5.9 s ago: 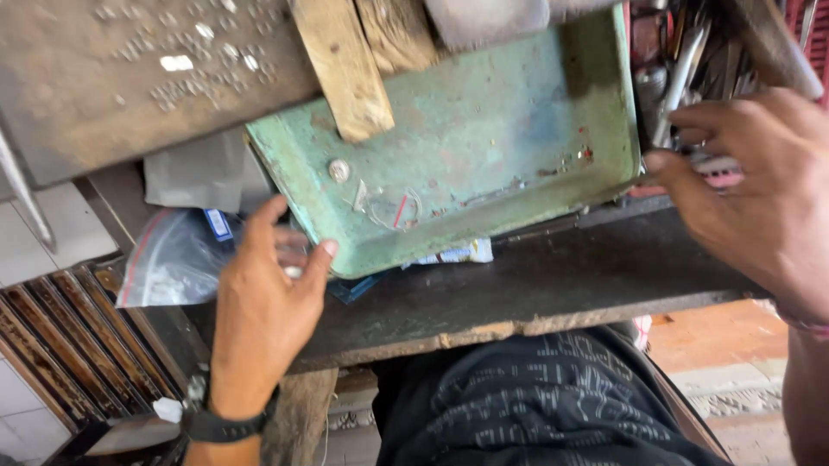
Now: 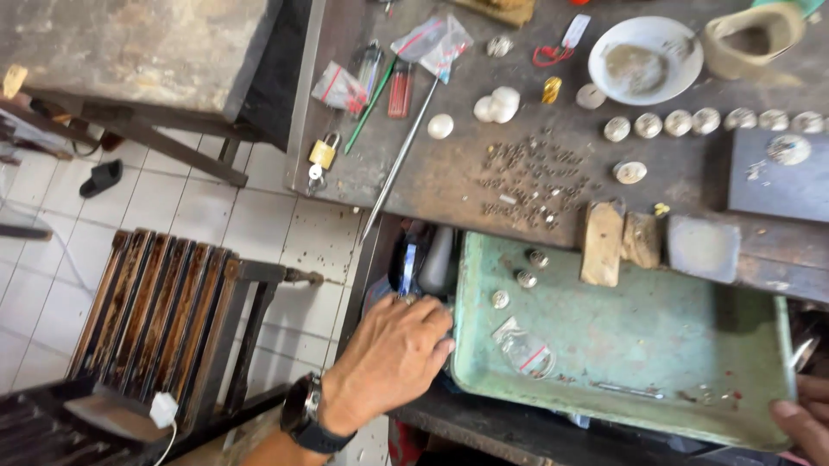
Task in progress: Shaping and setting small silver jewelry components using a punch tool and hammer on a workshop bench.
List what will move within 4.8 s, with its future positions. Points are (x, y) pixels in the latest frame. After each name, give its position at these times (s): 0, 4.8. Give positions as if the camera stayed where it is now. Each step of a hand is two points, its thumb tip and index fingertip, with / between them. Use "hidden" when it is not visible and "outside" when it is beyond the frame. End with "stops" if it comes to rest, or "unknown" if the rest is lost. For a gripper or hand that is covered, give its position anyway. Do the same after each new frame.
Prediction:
green plastic tray: (622, 343) (603, 336)

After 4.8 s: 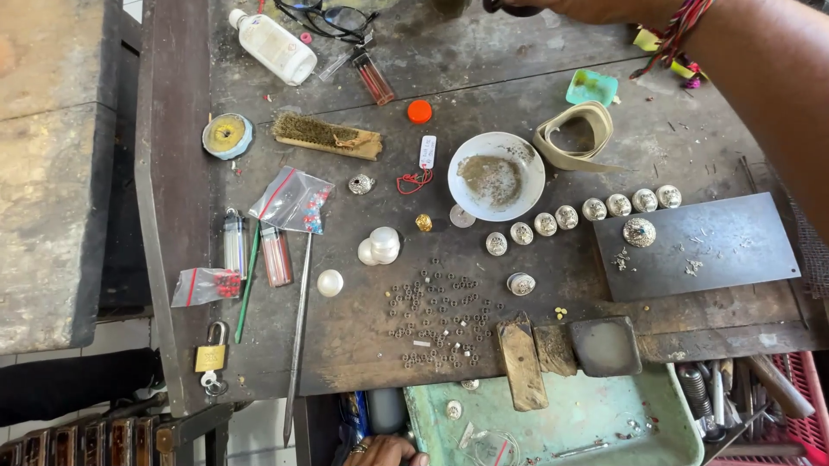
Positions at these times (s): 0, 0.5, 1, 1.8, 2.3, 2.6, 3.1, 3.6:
small white bowl with paste residue: (496, 176) (496, 176) (496, 176) (496, 176) (506, 183) (506, 182) (517, 167) (554, 201)

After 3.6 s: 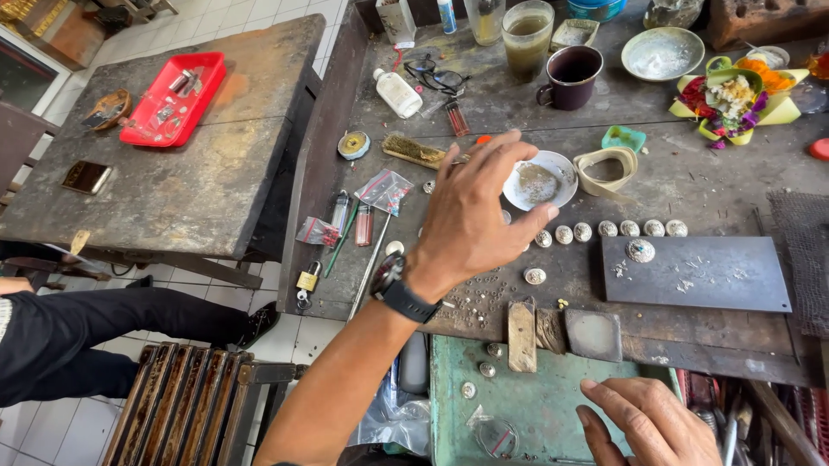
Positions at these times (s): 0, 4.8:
left hand: (550, 212)/(532, 150) (507, 427)/(501, 420)
right hand: (581, 400)/(587, 379) outside/(585, 443)

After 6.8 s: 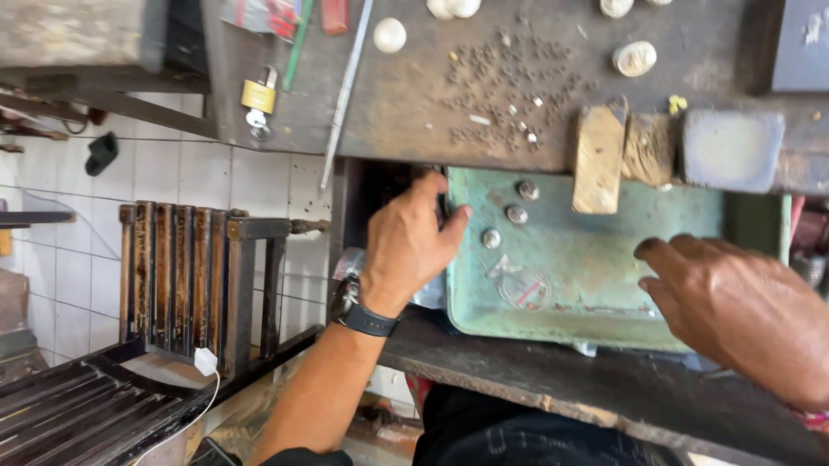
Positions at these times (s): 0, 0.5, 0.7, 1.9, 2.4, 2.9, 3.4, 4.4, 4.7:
right hand: (650, 287)/(654, 263) (647, 296)/(646, 269) (646, 294)/(645, 270) (643, 289)/(648, 275) (662, 282)/(650, 272) (680, 284)/(658, 270) (677, 283)/(663, 271) outside outside

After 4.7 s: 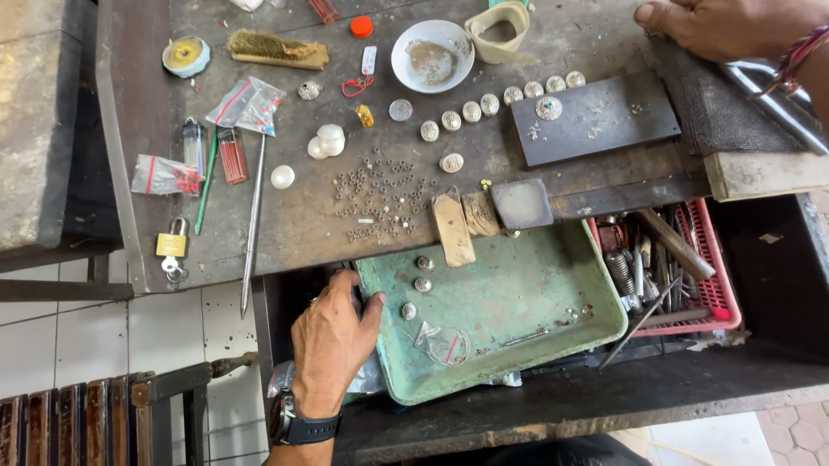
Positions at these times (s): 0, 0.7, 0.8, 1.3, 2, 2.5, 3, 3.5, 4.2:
wooden-handled hammer: (674, 243) (674, 243) (674, 243) (686, 231) outside outside outside outside (665, 252)
left hand: (379, 297)/(356, 282) (386, 302)/(361, 290) (387, 305)/(360, 294) (381, 301)/(355, 300) (664, 301)/(711, 278) (682, 272)/(687, 276) (662, 252)/(677, 266) (709, 323)/(701, 302) (673, 279)/(685, 259)
right hand: (637, 7)/(681, 32) (651, 282)/(667, 262) (670, 287)/(682, 258) (714, 250)/(737, 245) outside outside outside outside (690, 276)/(720, 282)

